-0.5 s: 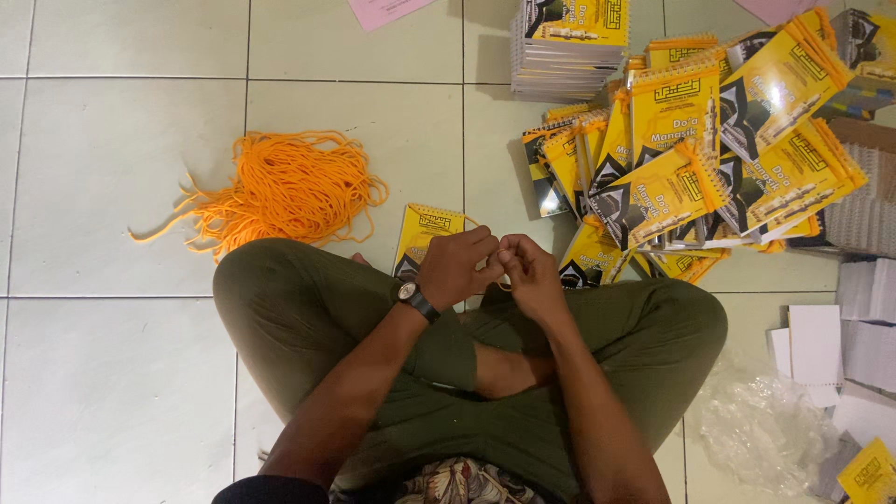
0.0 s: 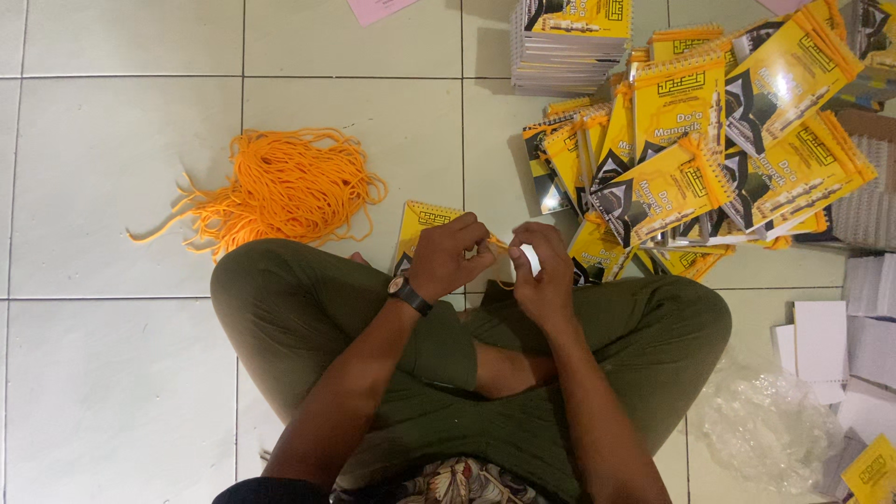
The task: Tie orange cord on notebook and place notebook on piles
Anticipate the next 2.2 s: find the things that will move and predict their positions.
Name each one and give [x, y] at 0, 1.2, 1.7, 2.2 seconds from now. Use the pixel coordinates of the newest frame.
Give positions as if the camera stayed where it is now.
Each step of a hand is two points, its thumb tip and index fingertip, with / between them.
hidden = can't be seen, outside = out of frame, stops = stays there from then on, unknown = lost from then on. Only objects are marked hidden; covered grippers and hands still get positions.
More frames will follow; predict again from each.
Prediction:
small yellow spiral notebook: [426, 242] [426, 242] [426, 242] [449, 231]
single orange cord: [500, 245] [499, 247] [488, 243] [621, 238]
left hand: [485, 242]/[484, 248] [486, 237]/[488, 239] [460, 220]/[462, 207] [448, 203]/[443, 196]
right hand: [513, 244]/[510, 248] [499, 266]/[497, 276] [524, 241]/[505, 243] [893, 288]/[891, 277]

